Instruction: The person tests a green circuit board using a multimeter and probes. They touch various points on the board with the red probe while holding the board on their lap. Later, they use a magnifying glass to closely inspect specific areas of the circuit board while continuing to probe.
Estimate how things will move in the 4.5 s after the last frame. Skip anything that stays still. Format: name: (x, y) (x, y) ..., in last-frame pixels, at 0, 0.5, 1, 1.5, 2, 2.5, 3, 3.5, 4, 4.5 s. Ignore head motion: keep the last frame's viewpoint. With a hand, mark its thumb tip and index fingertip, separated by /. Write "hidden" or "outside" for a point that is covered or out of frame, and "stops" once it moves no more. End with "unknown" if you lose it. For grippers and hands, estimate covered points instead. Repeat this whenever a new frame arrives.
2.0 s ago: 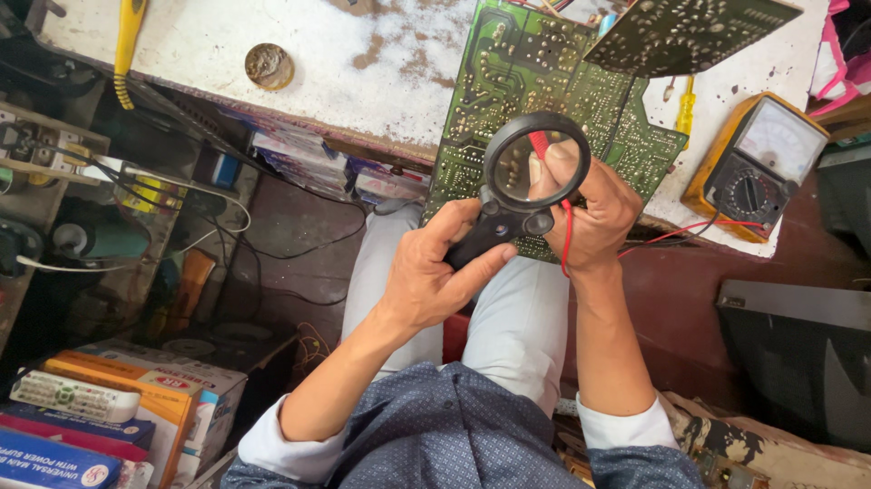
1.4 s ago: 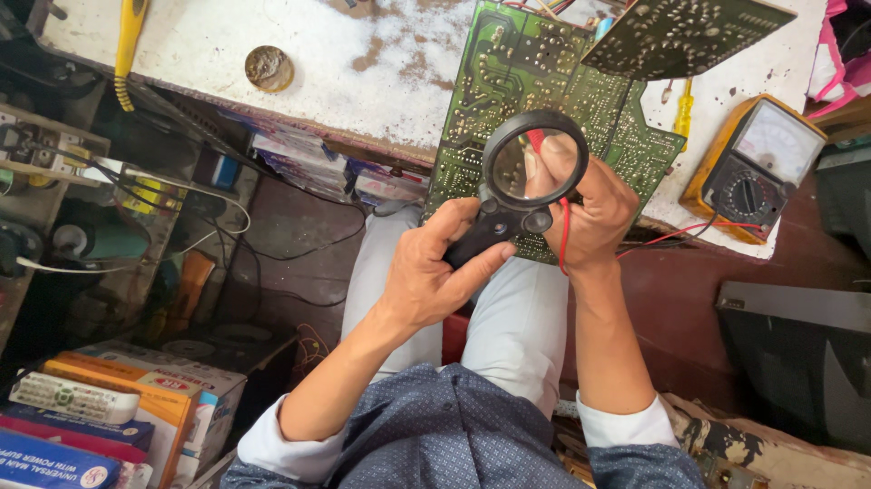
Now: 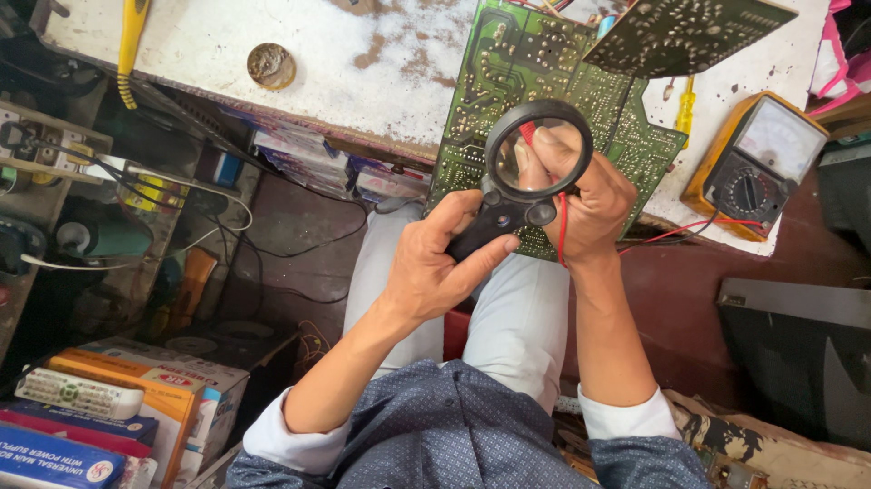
black magnifying glass: (524, 179) (525, 170) (489, 179) (513, 179) (517, 180) (516, 189) (521, 196) (536, 206) (536, 209) (544, 215)
red multimeter probe: (539, 152) (539, 143) (538, 169) (541, 152) (552, 153) (549, 159) (565, 174) (596, 204) (582, 191) (580, 192)
left hand: (511, 243)/(483, 203) (511, 237)/(486, 195) (492, 241)/(475, 201) (504, 240)/(485, 202) (506, 242)/(481, 201) (504, 249)/(479, 208) (508, 256)/(484, 213) (520, 263)/(499, 221) (520, 266)/(498, 227) (529, 272)/(507, 230)
right hand: (524, 153)/(541, 132) (521, 140)/(539, 118) (527, 157)/(536, 143) (527, 144)/(543, 123) (542, 145)/(552, 129) (538, 148)/(549, 134) (559, 158)/(564, 157) (581, 182)/(598, 186) (569, 188)/(583, 194) (575, 196)/(586, 205)

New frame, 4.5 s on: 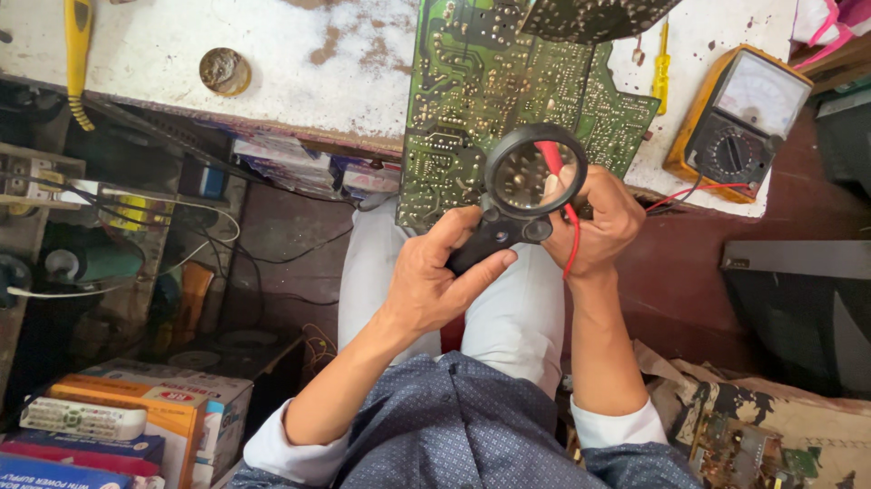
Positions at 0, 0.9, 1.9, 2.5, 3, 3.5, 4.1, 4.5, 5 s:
black magnifying glass: (519, 198) (520, 204) (515, 202) (513, 197) (495, 181) (491, 178) (494, 179) (498, 185) (506, 189)
red multimeter probe: (555, 171) (550, 177) (543, 174) (540, 171) (521, 154) (512, 147) (527, 148) (521, 153) (529, 156)
left hand: (509, 259)/(483, 218) (509, 263)/(486, 224) (503, 262)/(478, 224) (502, 258)/(478, 220) (488, 244)/(461, 207) (484, 241)/(457, 205) (487, 243)/(461, 205) (490, 250)/(463, 210) (497, 252)/(471, 211)
right hand: (551, 176)/(563, 184) (541, 181)/(558, 172) (535, 176)/(549, 162) (534, 179)/(549, 176) (514, 164)/(527, 155) (495, 152)/(510, 129) (519, 145)/(529, 134) (507, 155)/(521, 135) (520, 156)/(531, 135)

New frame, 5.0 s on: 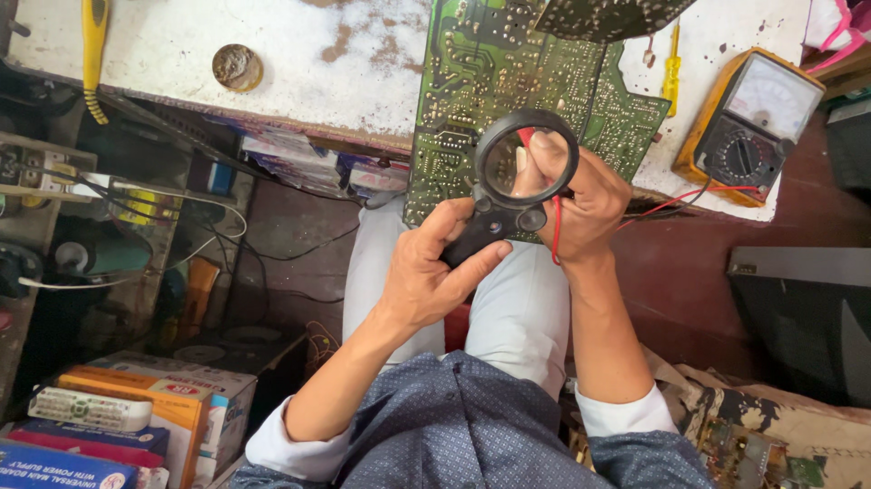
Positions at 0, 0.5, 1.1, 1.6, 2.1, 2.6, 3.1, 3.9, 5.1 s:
black magnifying glass: (513, 187) (513, 187) (516, 192) (520, 195) (523, 198) (520, 196) (522, 197) (528, 200) (528, 204)
red multimeter probe: (536, 155) (538, 156) (539, 161) (540, 165) (546, 168) (538, 167) (544, 168) (547, 171) (544, 176)
left hand: (503, 250)/(478, 209) (504, 251)/(479, 212) (506, 253)/(480, 215) (509, 257)/(483, 217) (512, 257)/(487, 220) (510, 257)/(486, 219) (511, 258)/(487, 219) (517, 261)/(492, 220) (516, 264)/(492, 225)
right hand: (527, 155)/(539, 134) (527, 156)/(540, 138) (531, 164)/(542, 151) (534, 165)/(544, 156) (536, 170)/(550, 161) (528, 171)/(538, 155) (537, 172)/(548, 162) (538, 163)/(551, 149) (533, 173)/(544, 164)

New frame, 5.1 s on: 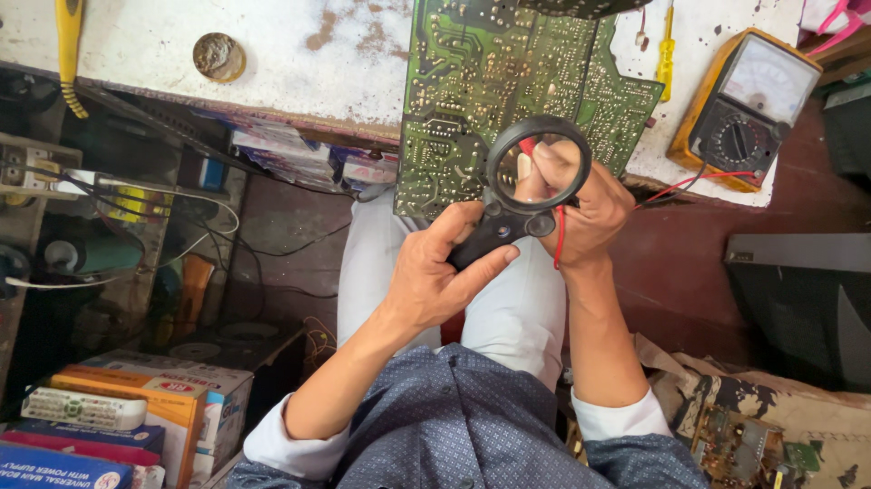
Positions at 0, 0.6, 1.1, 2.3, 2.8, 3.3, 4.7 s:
right hand: (528, 160)/(539, 150) (540, 159)/(550, 155) (540, 159)/(551, 159) (521, 167)/(535, 155) (520, 165)/(532, 154) (518, 162)/(534, 151) (518, 145)/(530, 124)

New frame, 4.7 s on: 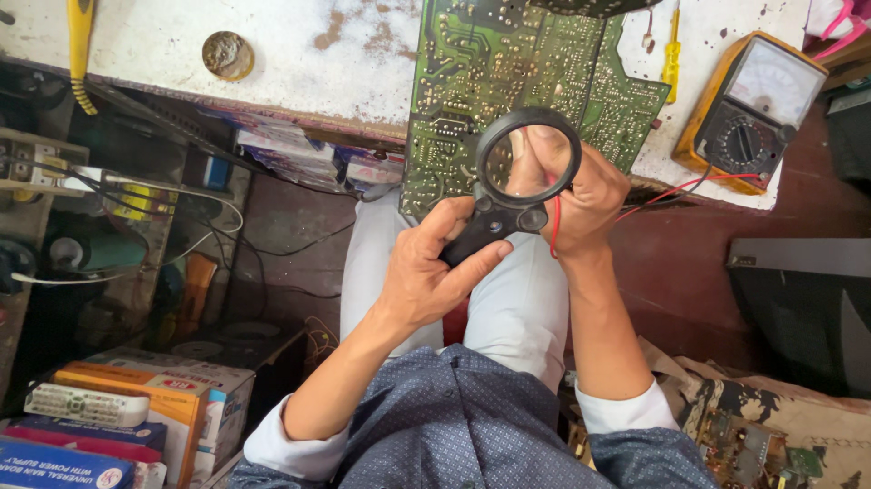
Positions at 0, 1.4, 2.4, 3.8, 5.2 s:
black magnifying glass: (514, 185) (512, 183) (490, 190) (496, 164) (490, 149)
red multimeter probe: (538, 158) (527, 154) (531, 170) (505, 139) (498, 125)
left hand: (504, 248)/(478, 210) (502, 248)/(475, 208) (489, 250)/(464, 219) (491, 231)/(463, 193) (485, 218)/(455, 178)
right hand: (520, 147)/(531, 126) (513, 150)/(526, 136) (520, 172)/(529, 138) (503, 153)/(517, 145) (496, 137)/(509, 127)

